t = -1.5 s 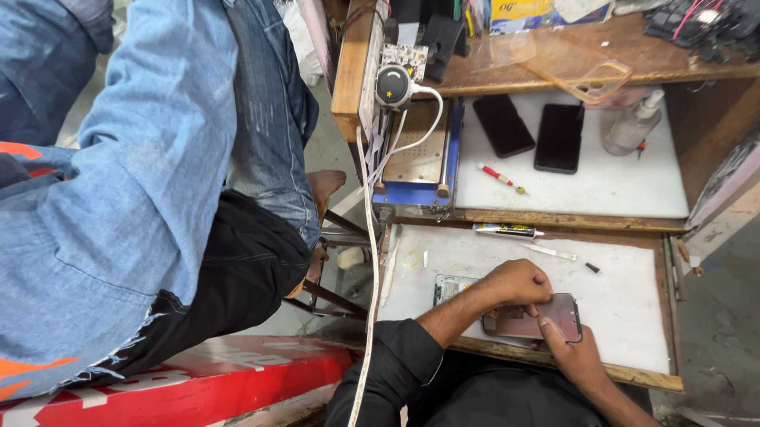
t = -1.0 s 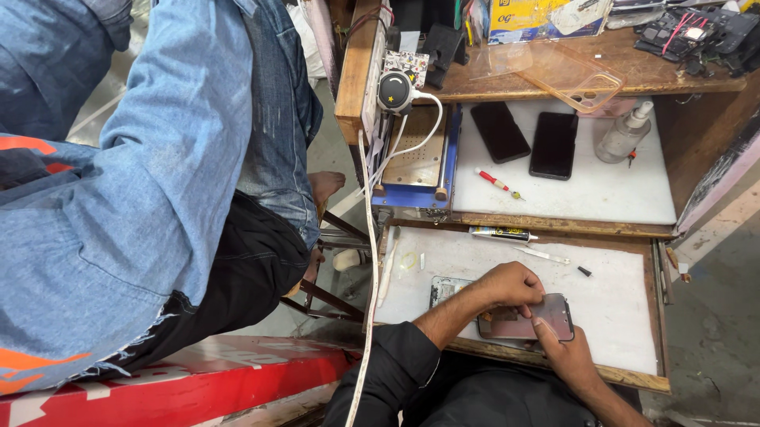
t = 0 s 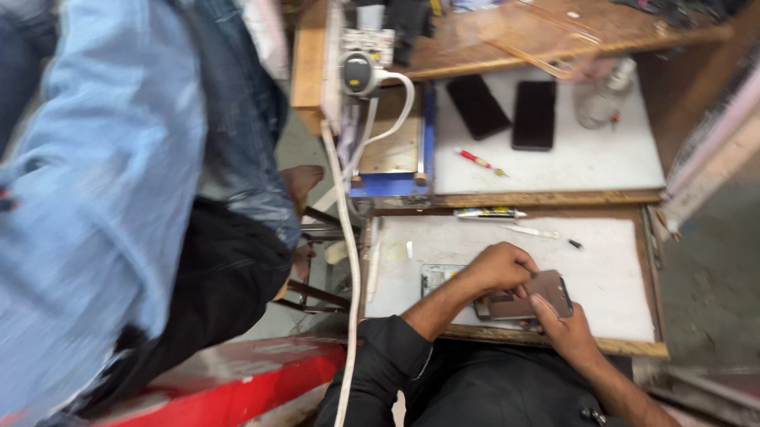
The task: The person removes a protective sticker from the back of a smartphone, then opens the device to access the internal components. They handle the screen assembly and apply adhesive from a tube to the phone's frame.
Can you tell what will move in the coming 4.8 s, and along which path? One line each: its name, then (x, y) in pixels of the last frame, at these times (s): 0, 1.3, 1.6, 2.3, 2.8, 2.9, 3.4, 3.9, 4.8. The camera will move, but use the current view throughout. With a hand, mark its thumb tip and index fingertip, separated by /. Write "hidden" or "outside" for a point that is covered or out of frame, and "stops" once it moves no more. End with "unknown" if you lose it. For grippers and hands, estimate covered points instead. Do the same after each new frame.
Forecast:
thin white sticker strip: hidden hidden (510, 274) (472, 278) (457, 277) (452, 276) (377, 265) hidden hidden
left hand: (533, 274)/(543, 273) (521, 279)/(518, 269) (498, 279)/(497, 275) (459, 277)/(461, 278) (444, 274)/(443, 274) (440, 274)/(439, 273) (366, 269)/(369, 268) (341, 279)/(341, 271) (488, 262)/(486, 263)
right hand: (523, 288)/(515, 291) (541, 302)/(531, 303) (541, 296)/(529, 297) (545, 297)/(533, 299) (545, 296)/(532, 299) (545, 296)/(531, 299) (551, 290)/(539, 292) (545, 288)/(537, 289) (544, 292)/(537, 291)

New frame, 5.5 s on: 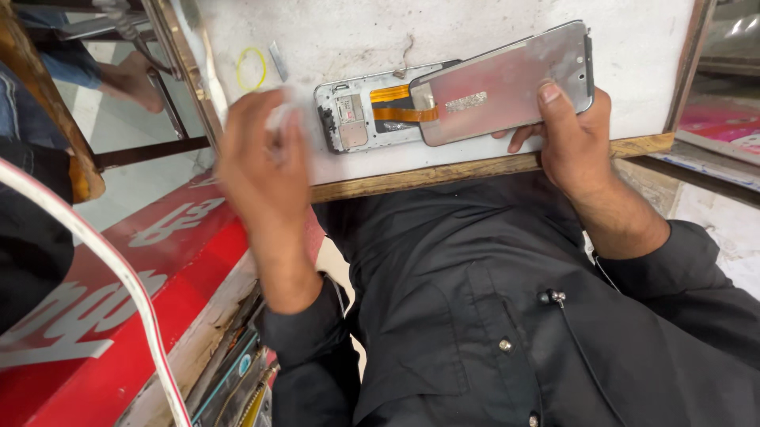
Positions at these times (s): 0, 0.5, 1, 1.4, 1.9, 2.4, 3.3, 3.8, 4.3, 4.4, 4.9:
phone screen assembly: (501, 87) (490, 86) (495, 67) (501, 63) stops
left hand: (296, 116)/(280, 96) (265, 80)/(268, 82) (350, 141)/(319, 103) (442, 149)/(419, 68) (453, 143)/(417, 68) stops
right hand: (549, 88)/(514, 88) (563, 84)/(555, 42) (573, 61)/(597, 2) (480, 133)/(474, 114) (463, 126)/(469, 111) (464, 128)/(472, 116) (463, 125)/(471, 113) (464, 121)/(473, 109) (467, 120)/(472, 109) (472, 117)/(472, 108) (475, 117)/(473, 107)

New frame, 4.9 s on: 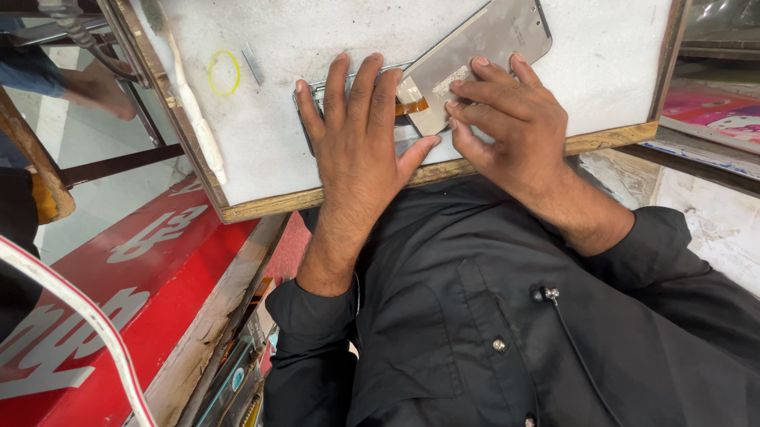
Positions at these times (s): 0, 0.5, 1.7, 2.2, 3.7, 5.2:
phone screen assembly: (476, 63) (476, 63) (476, 63) (476, 63) (492, 60) (493, 62)
left hand: (438, 146)/(394, 72) (436, 144)/(392, 72) (440, 143)/(397, 66) (440, 139)/(397, 66) (452, 129)/(411, 55) (451, 132)/(411, 58)
right hand: (455, 120)/(453, 111) (447, 122)/(452, 110) (446, 130)/(448, 122) (448, 110)/(458, 111) (584, 56)/(577, 73) outside

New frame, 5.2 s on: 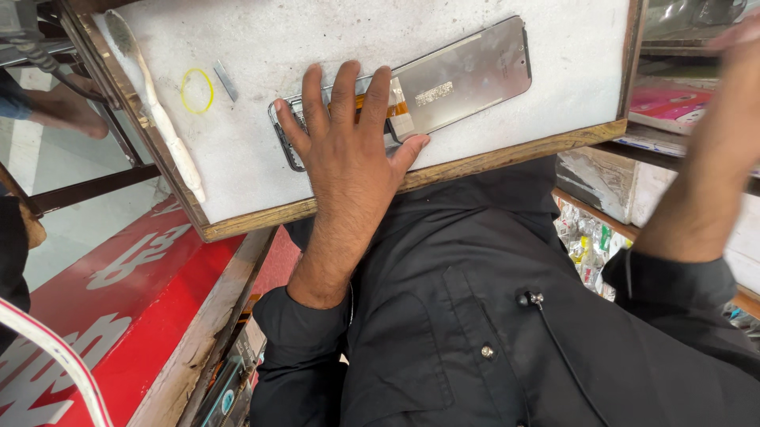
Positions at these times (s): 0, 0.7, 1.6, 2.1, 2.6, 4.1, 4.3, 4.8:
phone screen assembly: (460, 78) (459, 80) (457, 82) (456, 82) (461, 57) stops
left hand: (426, 146)/(382, 76) (430, 144)/(385, 73) (428, 142)/(386, 72) (426, 141)/(382, 69) (457, 117)/(434, 49) (462, 111)/(426, 42) stops
right hand: (724, 24)/(717, 36) (464, 160)/(470, 159) (465, 153)/(467, 156) (550, 115)/(567, 98) (519, 123)/(507, 77) (509, 83)/(500, 92) (487, 89)/(487, 100) (479, 96)/(467, 106)

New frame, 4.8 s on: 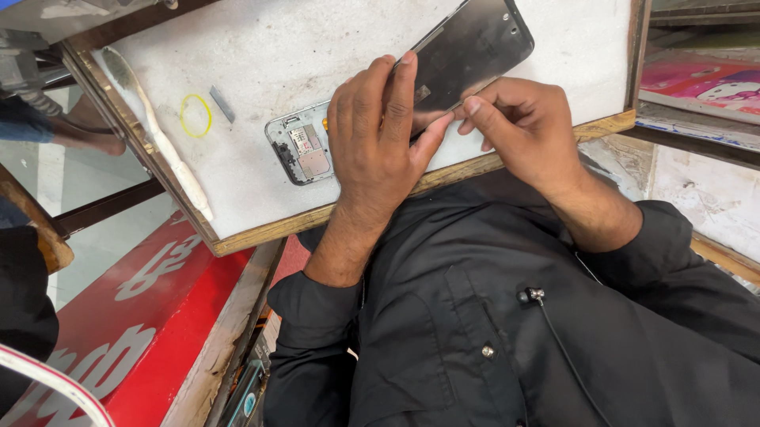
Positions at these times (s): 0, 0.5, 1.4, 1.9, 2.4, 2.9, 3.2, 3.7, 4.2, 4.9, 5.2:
phone screen assembly: (458, 61) (455, 57) (448, 76) (451, 72) (460, 94) (457, 108) (446, 118) (441, 117) (444, 118) (441, 114) (437, 111)
adhesive tube: outside outside outside outside outside outside outside outside outside (259, 169) (295, 166)
left hand: (452, 117)/(411, 62) (450, 114)/(406, 61) outside outside (356, 233)/(368, 232) (232, 128)/(212, 121) (221, 81)/(197, 69) outside outside (220, 190)/(228, 159) (278, 202)/(263, 160)
right hand: (472, 104)/(462, 113) (479, 175)/(483, 176) (709, 15)/(697, 8) (465, 135)/(438, 69) (474, 140)/(462, 69) (477, 145)/(460, 88) (471, 151)/(454, 95) (425, 173)/(407, 119) (493, 95)/(497, 61) (497, 144)/(492, 78) (487, 145)/(482, 76)

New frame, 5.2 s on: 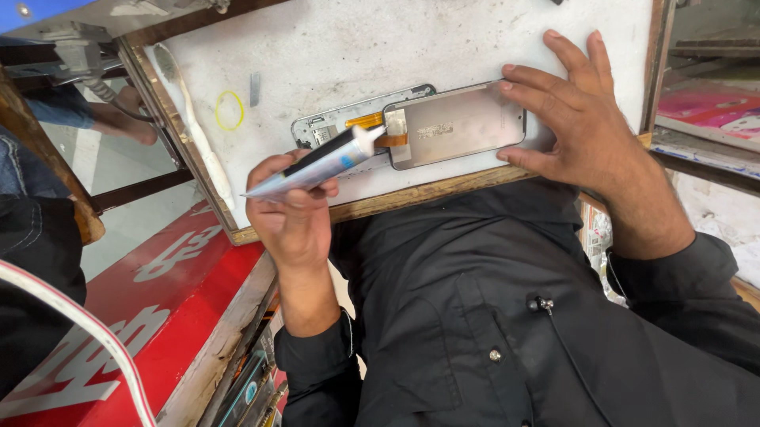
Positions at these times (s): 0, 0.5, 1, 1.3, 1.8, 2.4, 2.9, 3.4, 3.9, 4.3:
adhesive tube: (315, 165) (367, 147) (369, 147) (366, 148) (374, 145) (370, 147) (365, 148) (356, 150) (343, 152) (333, 154)
left hand: (295, 200)/(285, 159) (370, 169)/(342, 147) (373, 168)/(347, 148) (368, 166)/(343, 148) (377, 164)/(351, 149) (370, 163)/(346, 148) (367, 162)/(342, 147) (358, 165)/(333, 151) (346, 164)/(319, 152) (337, 166)/(310, 155)
right hand: (502, 161)/(501, 94) (502, 163)/(498, 109) (510, 154)/(505, 106) (510, 150)/(506, 104) (542, 122)/(546, 74) (552, 114)/(554, 69) (553, 112)/(552, 69) (547, 108)/(547, 68) (546, 106)/(547, 66) (545, 101)/(549, 63)

